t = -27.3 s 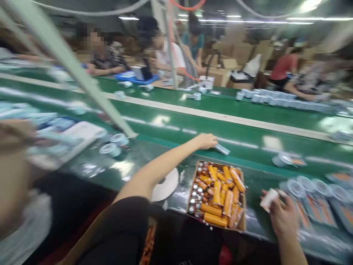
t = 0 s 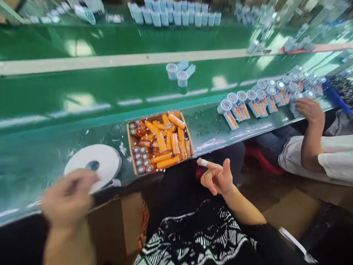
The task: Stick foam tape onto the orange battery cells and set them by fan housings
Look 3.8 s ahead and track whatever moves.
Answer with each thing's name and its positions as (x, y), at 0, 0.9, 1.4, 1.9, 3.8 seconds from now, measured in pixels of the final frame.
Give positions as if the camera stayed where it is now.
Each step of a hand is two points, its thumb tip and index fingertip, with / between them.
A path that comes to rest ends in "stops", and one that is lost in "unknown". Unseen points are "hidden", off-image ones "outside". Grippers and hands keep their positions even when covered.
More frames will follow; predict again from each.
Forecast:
small white foam tape piece: (204, 163) (182, 183) (187, 178) (182, 178) (188, 175)
right hand: (226, 156)/(191, 163) (204, 198)/(172, 185) (190, 205)/(178, 176) (182, 204)/(178, 181) (183, 180)/(185, 182)

